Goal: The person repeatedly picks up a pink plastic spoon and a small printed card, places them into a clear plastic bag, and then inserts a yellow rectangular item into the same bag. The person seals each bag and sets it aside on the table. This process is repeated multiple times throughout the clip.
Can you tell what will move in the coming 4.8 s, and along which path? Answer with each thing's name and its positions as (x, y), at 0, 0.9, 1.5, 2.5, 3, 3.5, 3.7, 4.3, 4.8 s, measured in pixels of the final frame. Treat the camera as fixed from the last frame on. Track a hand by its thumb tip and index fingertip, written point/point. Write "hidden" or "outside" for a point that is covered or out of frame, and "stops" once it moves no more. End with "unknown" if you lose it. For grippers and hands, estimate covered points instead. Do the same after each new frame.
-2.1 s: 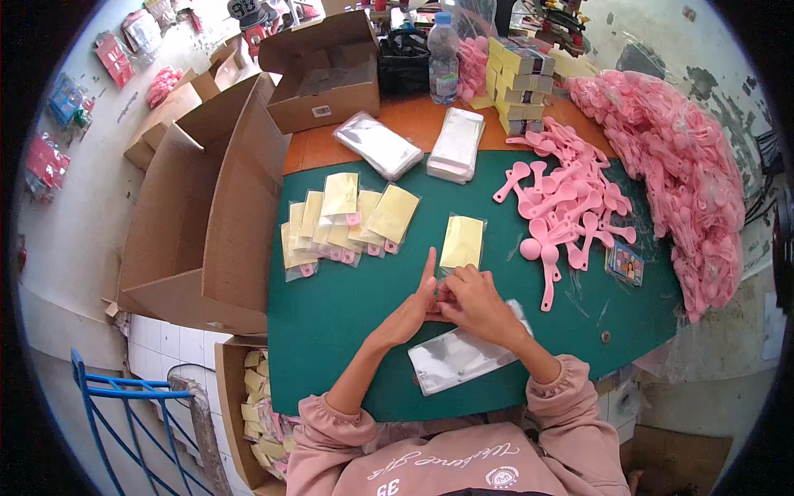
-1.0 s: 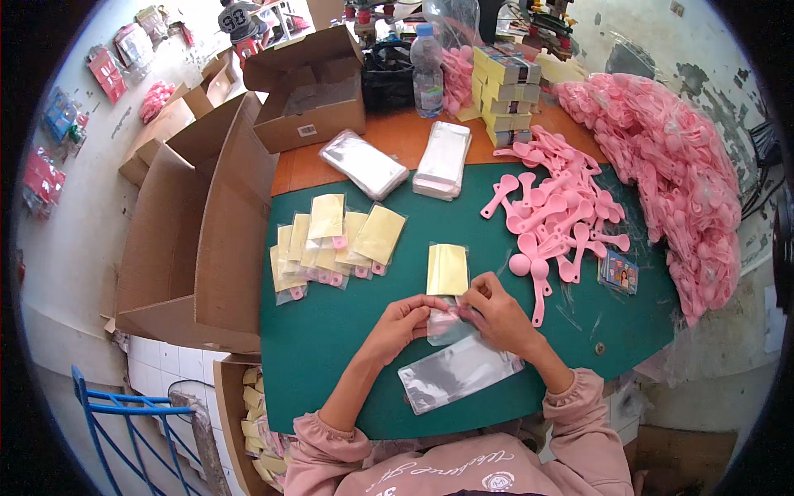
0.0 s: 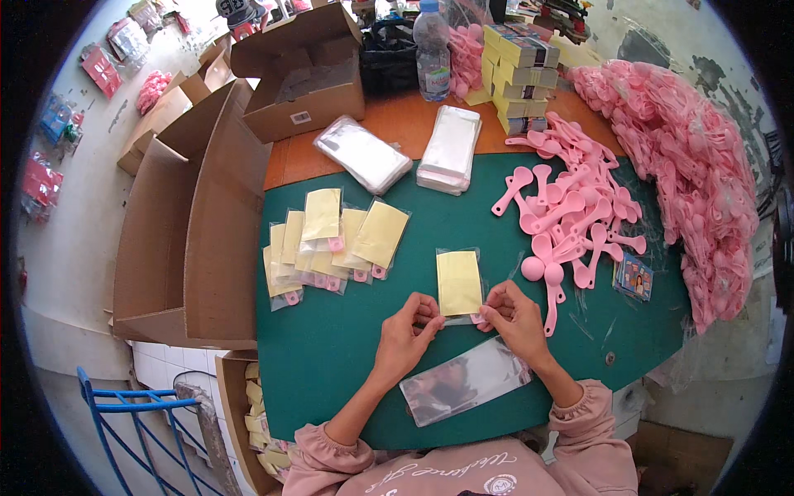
clear bag packed with yellow card and spoon: (459, 286) (407, 253) stops
pink plastic spoon: (553, 295) (573, 305) (545, 348) (525, 332) (515, 340) (513, 346) (514, 348) (503, 352) (447, 376)
clear plastic bag: (464, 381) (464, 381) (464, 375) (464, 372) (466, 371) (473, 371) (473, 373) (476, 368) (468, 360)
left hand: (441, 320)/(436, 307) (447, 308)/(440, 265) (482, 353)/(483, 339) (478, 338)/(475, 318) (481, 345)/(484, 320) (481, 373)/(498, 337) (480, 374)/(498, 334) (485, 355)/(498, 341) (471, 332)/(493, 330)
right hand: (484, 307)/(487, 301) (572, 311)/(581, 299) (577, 327)/(589, 316) (563, 320)/(576, 315) (544, 319)/(560, 308) (540, 312)/(555, 297) (540, 314)/(557, 299) (529, 316)/(544, 303) (610, 270)/(595, 263)

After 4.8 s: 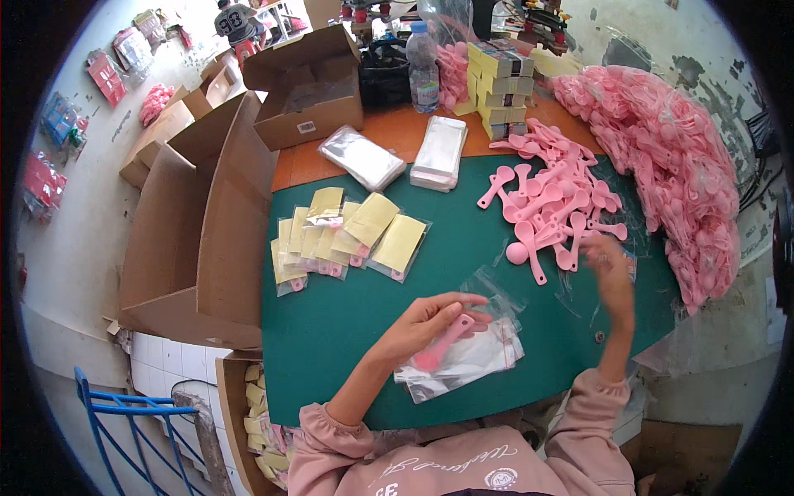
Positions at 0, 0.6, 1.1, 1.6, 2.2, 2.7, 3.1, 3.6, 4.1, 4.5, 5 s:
pink plastic spoon: (443, 343) (441, 336) (439, 335) (438, 328) (465, 322) (473, 267) hidden hidden hidden (461, 271) (466, 271)
clear plastic bag: (462, 325) (457, 318) (453, 319) (455, 313) (472, 308) (480, 257) (464, 248) (464, 251) (454, 251) stops
printed card with yellow back: (621, 261) (623, 259) (502, 283) (506, 286) (475, 299) (471, 250) (466, 238) (464, 244) (451, 244) stops
left hand: (464, 305)/(485, 306) (463, 295)/(476, 292) (464, 296)/(476, 294) (462, 287)/(473, 294) (449, 312)/(450, 270) (432, 275)/(422, 251) (433, 287)/(430, 265) (435, 283)/(430, 257) (441, 293)/(454, 274) stops
right hand: (592, 249)/(578, 247) (648, 248)/(655, 240) (523, 271)/(522, 262) (527, 269)/(526, 255) (480, 297)/(490, 285) (499, 258)/(497, 242) (458, 300)/(456, 285) (447, 310)/(450, 297) (455, 317)/(457, 310) (548, 229)/(549, 224) (481, 285)/(479, 277)

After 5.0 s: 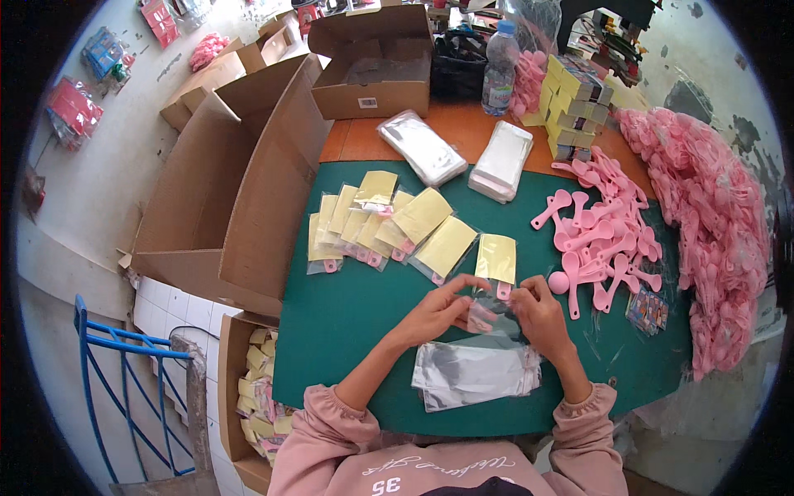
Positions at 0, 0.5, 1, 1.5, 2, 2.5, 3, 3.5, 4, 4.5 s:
clear plastic bag: (495, 272) (491, 271) (492, 269) (489, 271) (432, 224) stops
printed card with yellow back: (496, 258) (491, 262) (491, 262) (489, 264) (435, 221) (439, 229) stops
pink plastic spoon: (572, 280) (572, 280) (572, 280) (572, 280) (571, 280) (573, 280) (558, 283) (516, 306) (489, 314) (448, 320)
clear plastic bag: (478, 368) (478, 368) (478, 368) (478, 368) (478, 368) (488, 356) (478, 309) (482, 310) (489, 309) (473, 295)
left hand: (470, 302)/(487, 294) (476, 304)/(471, 295) (474, 295)/(467, 294) (470, 297)/(478, 278) (393, 233)/(398, 219) (495, 333)/(506, 314) (487, 305)/(485, 291) (490, 308)/(494, 288) (488, 295)/(501, 301) (467, 266)/(487, 272)
right hand: (513, 305)/(513, 297) (508, 310)/(510, 302) (511, 294)/(517, 293) (514, 297)/(514, 279) (569, 308)/(577, 298) (579, 306)/(585, 298) (580, 286)/(587, 281) (540, 282)/(541, 274) (533, 279)/(530, 268) (661, 308)/(670, 311)

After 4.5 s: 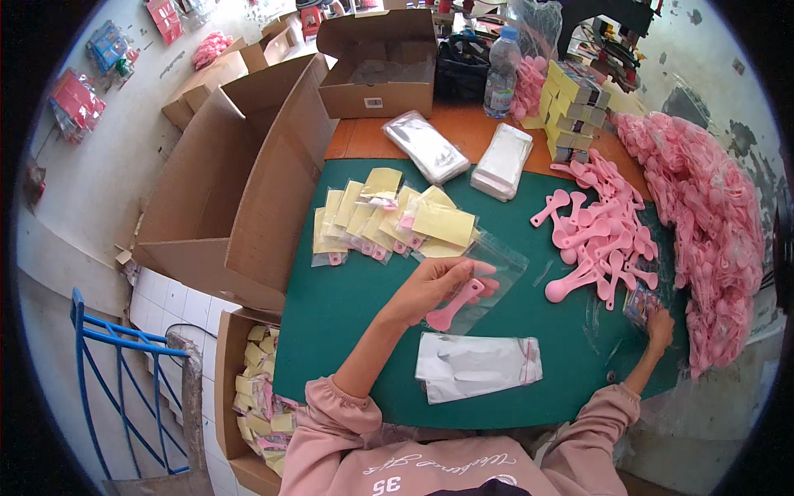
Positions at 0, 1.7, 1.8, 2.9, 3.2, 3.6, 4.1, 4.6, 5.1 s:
pink plastic spoon: (454, 305) (462, 316) (463, 315) (460, 322) (462, 326) (466, 338) (470, 330) (465, 332) (480, 316)
clear plastic bag: (475, 285) (477, 298) (479, 299) (480, 309) (481, 313) (483, 324) (486, 316) (479, 315) (494, 295)
printed card with yellow back: (641, 308) (520, 267) (511, 269) (535, 266) (517, 297) (500, 314) (490, 309) (473, 313) (482, 297)
left hand: (469, 259)/(488, 266) (476, 269)/(498, 276) (478, 269)/(499, 276) (489, 282)/(500, 292) (491, 292)/(499, 301) (499, 312)/(500, 272) (493, 315)/(502, 298) (488, 307)/(500, 287) (497, 289)/(507, 287)
right hand: (657, 305)/(666, 309) (551, 296)/(543, 284) (546, 300)/(536, 289) (562, 261)/(569, 259) (539, 286)/(548, 277) (519, 318)/(515, 306) (519, 312)/(521, 303) (542, 303)/(540, 301) (578, 277)/(571, 254)

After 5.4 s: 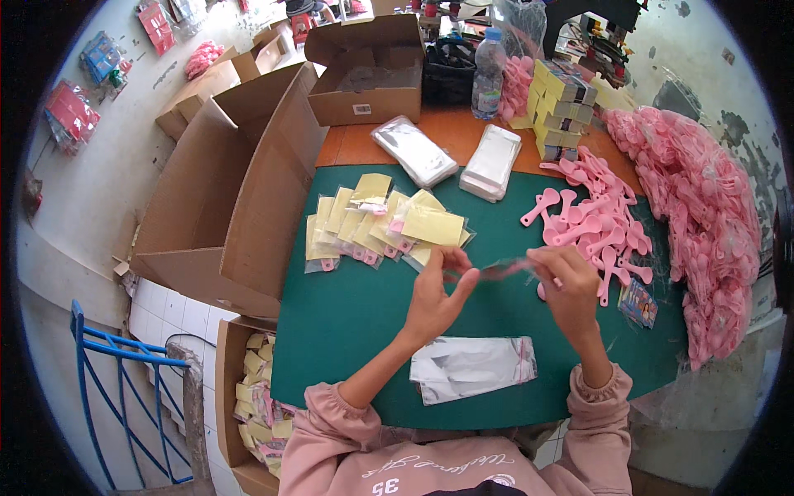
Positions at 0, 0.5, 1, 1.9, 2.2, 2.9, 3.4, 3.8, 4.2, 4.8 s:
pink plastic spoon: (496, 272) (481, 243) (480, 246) (483, 250) (484, 251) (488, 251) (468, 239) stops
clear plastic bag: (496, 269) (483, 276) (483, 277) (482, 285) (489, 281) (488, 281) (457, 262) stops
printed card with yellow back: (494, 268) (483, 270) (483, 274) (482, 278) (489, 275) (488, 281) (457, 262) stops
pink plastic spoon: hidden hidden hidden hidden hidden hidden hidden (565, 271) (542, 314) (539, 308)
clear plastic bag: hidden (471, 369) (471, 369) (471, 369) (471, 369) (471, 369) (471, 369) (476, 365) (475, 353) (472, 347)
left hand: (474, 272)/(470, 257) (468, 308)/(464, 286) (461, 305)/(452, 282) (467, 306)/(482, 304) (465, 308)/(474, 295) (473, 303)/(464, 299) (439, 280)/(439, 258) (497, 344)/(501, 333) (490, 328)/(494, 319) (491, 321)/(488, 302)
right hand: (533, 270)/(531, 258) (487, 331)/(487, 311) (477, 328)/(480, 320) (569, 307)/(577, 271) (504, 316)/(507, 309) (505, 309)/(511, 302) (582, 287)/(576, 266) (588, 287)/(586, 275) (576, 303)/(579, 296) (578, 307)/(585, 300)

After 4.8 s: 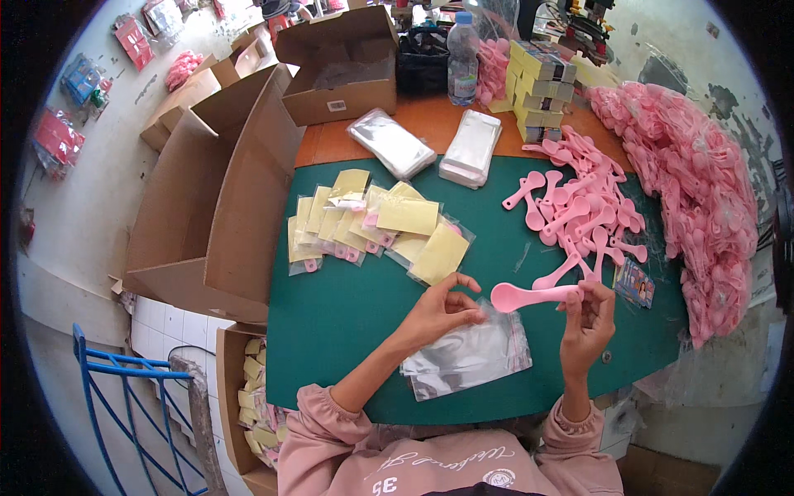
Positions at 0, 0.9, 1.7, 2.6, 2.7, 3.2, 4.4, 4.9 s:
pink plastic spoon: (531, 296) (447, 337) (442, 336) (443, 337) (442, 337) (452, 350) hidden hidden
clear plastic bag: (464, 340) (471, 313) (467, 317) (467, 321) (467, 321) (469, 339) (489, 252) (487, 255)
printed card with yellow back: (634, 284) (634, 284) (610, 260) (520, 293) (512, 301) (489, 325) (491, 242) (488, 248)
left hand: (482, 311)/(478, 292) (478, 298)/(492, 312) (481, 293)/(495, 305) (481, 290)/(493, 306) (480, 292)/(489, 307) (489, 323)/(493, 274) (464, 296)/(460, 262) (460, 301)/(456, 250)
right hand: (571, 293)/(579, 286) (573, 300)/(550, 285) (625, 269)/(629, 257) (550, 284)/(550, 275) (543, 291)/(544, 282) (502, 324)/(508, 311) (480, 305)/(481, 291) (472, 310)/(476, 300)

